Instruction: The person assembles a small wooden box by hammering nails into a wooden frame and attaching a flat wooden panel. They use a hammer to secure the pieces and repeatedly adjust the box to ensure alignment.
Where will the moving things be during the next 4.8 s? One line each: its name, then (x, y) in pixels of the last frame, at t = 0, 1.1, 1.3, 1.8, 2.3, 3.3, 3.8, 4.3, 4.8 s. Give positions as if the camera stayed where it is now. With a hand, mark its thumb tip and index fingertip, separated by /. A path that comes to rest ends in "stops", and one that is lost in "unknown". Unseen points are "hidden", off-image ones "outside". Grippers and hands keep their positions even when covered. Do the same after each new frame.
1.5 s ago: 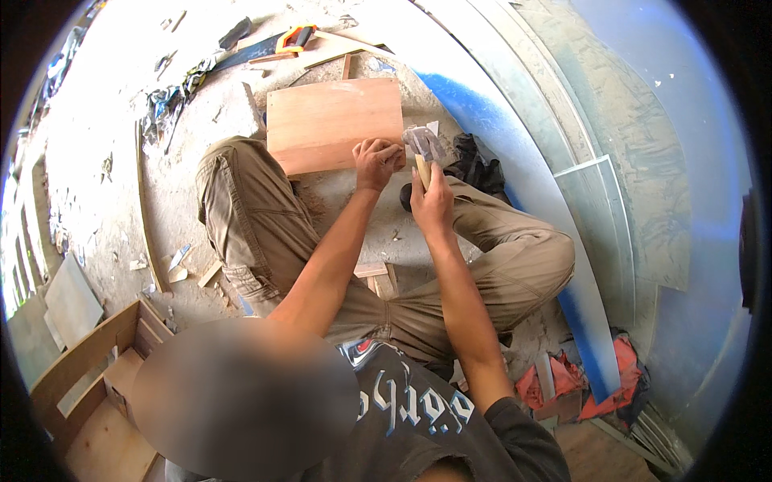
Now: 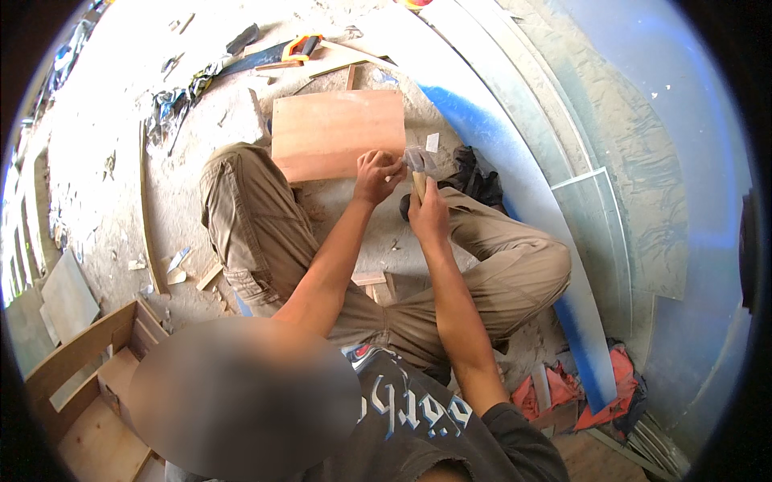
claw hammer with wooden handle: (419, 176) (418, 175) (417, 173) (414, 176) (414, 176) (420, 186) (424, 188) (475, 170) (432, 161)
left hand: (401, 177)/(403, 163) (404, 176)/(404, 165) (403, 175)/(403, 167) (403, 176)/(405, 168) (386, 163)/(391, 154) (373, 141)/(353, 124) stops
right hand: (414, 188)/(428, 178) (407, 190)/(419, 183) (407, 188)/(422, 175) (402, 190)/(415, 180) (406, 187)/(419, 177) (409, 195)/(420, 189) (412, 195)/(420, 186) (435, 178)/(437, 167) (422, 172)/(427, 172)

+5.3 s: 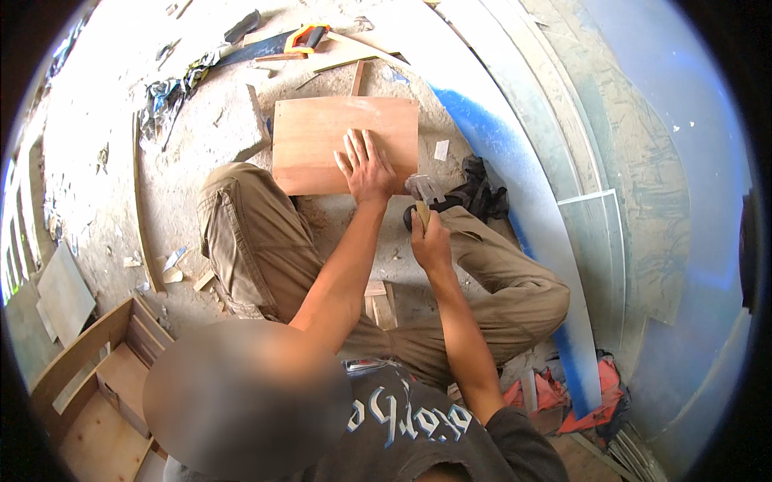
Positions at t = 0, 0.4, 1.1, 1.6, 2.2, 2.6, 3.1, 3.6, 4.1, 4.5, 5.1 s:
claw hammer with wooden handle: (422, 204) (421, 202) (448, 173) (412, 154) (327, 210) (340, 197) (345, 204) (338, 201) (343, 206) (342, 202) (337, 207)
left hand: (382, 151)/(362, 131) (383, 151)/(364, 131) (308, 156)/(295, 141) (257, 171)/(260, 171) (264, 209)/(267, 210) (243, 215)/(240, 213) (246, 211)/(245, 209) (242, 209)/(243, 208) (243, 214)/(242, 211) (226, 208)/(225, 204) (214, 194)/(215, 188)
right hand: (415, 215)/(424, 217) (415, 208)/(425, 208) (431, 176)/(434, 192) (396, 153)/(404, 164) (332, 221)/(343, 209) (346, 209)/(350, 194) (348, 212)/(352, 198) (342, 211)/(348, 200) (346, 216)/(359, 209) stops

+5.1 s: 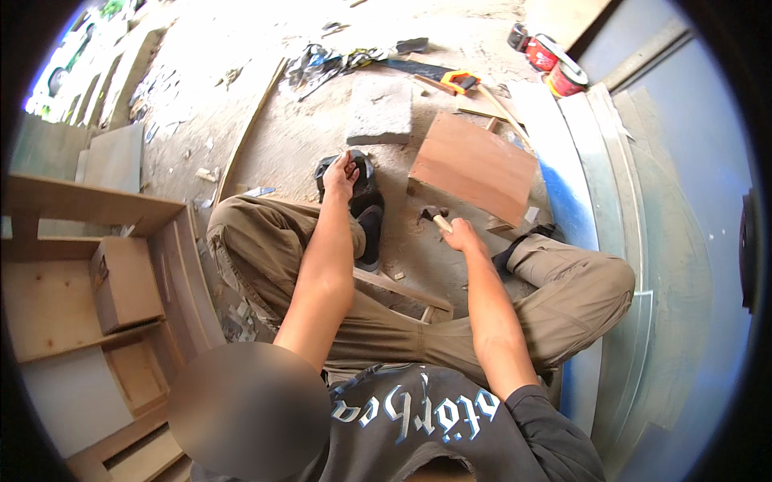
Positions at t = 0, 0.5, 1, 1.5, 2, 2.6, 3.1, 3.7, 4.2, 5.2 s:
claw hammer with wooden handle: (439, 221) (500, 229) (551, 209) (524, 202) (529, 210) (531, 209) (530, 207) (526, 208) stops
small metal nail: (353, 169) (427, 138) (499, 167) (505, 166) (512, 167) (516, 166) (517, 157) (519, 154) (512, 153) (512, 155)
left hand: (345, 153)/(347, 151) (429, 133)/(430, 131) (499, 168)/(498, 166) (508, 166)/(505, 164) (513, 169)/(512, 166) (516, 169)/(516, 167) (519, 160)/(519, 159) (522, 157)/(520, 155) (516, 156)/(514, 154) (511, 157)/(513, 157)
right hand: (439, 231)/(452, 232) (508, 250)/(518, 244) (525, 208)/(535, 223) (503, 202)/(513, 214) (506, 206)/(515, 221) (507, 207)/(517, 222) (508, 203)/(513, 219) (506, 203)/(511, 217) stops

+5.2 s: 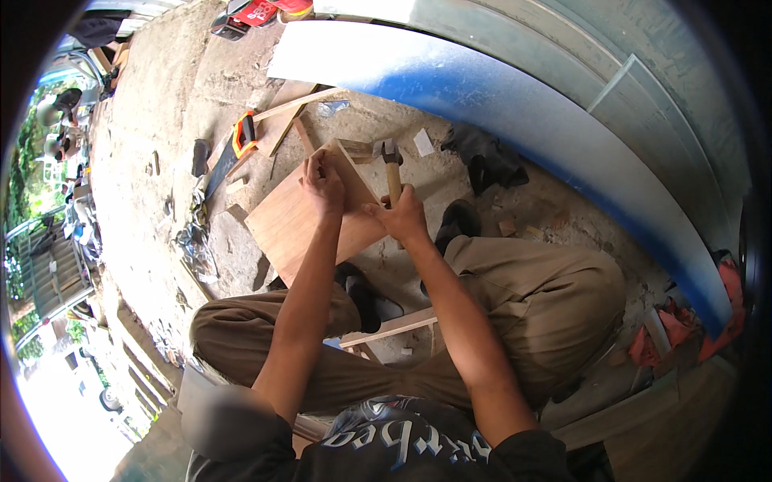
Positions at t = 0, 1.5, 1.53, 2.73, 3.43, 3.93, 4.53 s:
claw hammer with wooden handle: (393, 174) (355, 154) (355, 156) (356, 164) (357, 166) (362, 164) (365, 167)
small metal nail: (324, 153) (346, 149) (346, 148) (346, 150) (345, 152) (347, 151) hidden
left hand: (326, 157)/(328, 152) (347, 152)/(344, 149) (347, 152)/(345, 148) (350, 154)/(347, 150) (350, 153)/(347, 152) (351, 153)/(345, 152) (347, 152)/(313, 147)
right hand: (365, 207)/(393, 197) (355, 181)/(379, 178) (355, 181)/(379, 179) (355, 187)/(374, 181) (362, 189)/(379, 181) stops

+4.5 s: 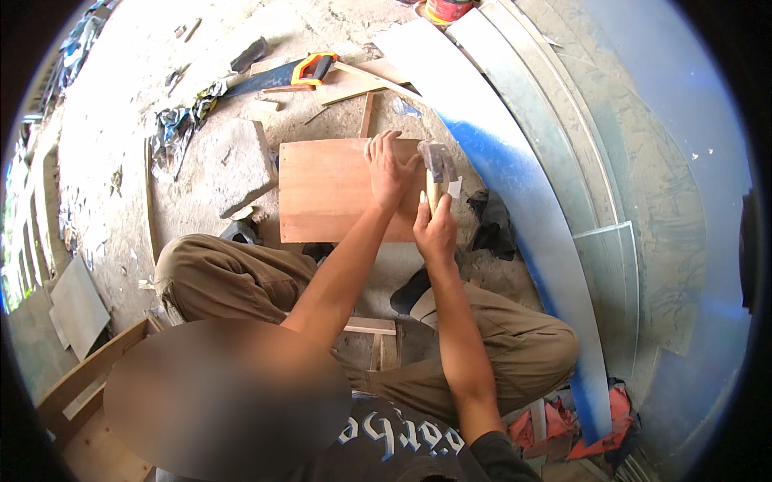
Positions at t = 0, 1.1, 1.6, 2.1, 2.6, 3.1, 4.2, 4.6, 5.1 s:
claw hammer with wooden handle: (434, 181) (432, 179) (436, 177) (446, 164) (438, 176) (431, 180) (438, 166) stops
left hand: (417, 157)/(399, 133) (409, 173)/(398, 143) stops

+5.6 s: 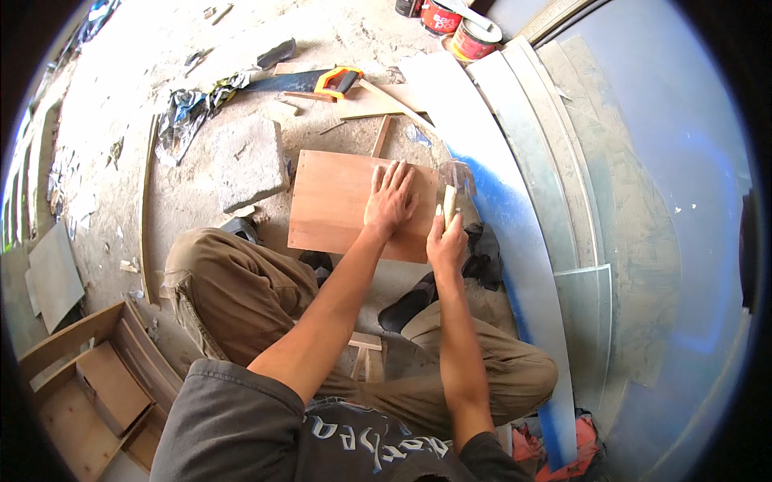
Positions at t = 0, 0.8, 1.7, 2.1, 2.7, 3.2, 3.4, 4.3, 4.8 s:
claw hammer with wooden handle: (452, 193) (462, 206) (573, 224) (530, 281) (510, 275) (505, 269) (507, 273) (507, 261) (470, 227)
wooden box frame with flat panel and legs: (363, 205) (364, 204) (353, 153) (358, 223) (363, 247) (387, 232) (386, 247) (377, 207) (355, 260)
left hand: (415, 194)/(411, 166) (353, 184)/(334, 164) (227, 157)/(239, 132) (259, 163)/(223, 153) (282, 199)/(294, 198) (296, 242)/(319, 212) (281, 213)/(325, 204) (272, 210)/(302, 215) (285, 182)/(293, 179)
right hand: (437, 211)/(446, 219) (437, 209)/(443, 219) (545, 232)/(525, 214) (524, 281)/(491, 264) (480, 269)/(485, 268) (498, 266)/(489, 248) (497, 268)/(490, 254) (489, 260)/(483, 244) (456, 222)/(447, 221)

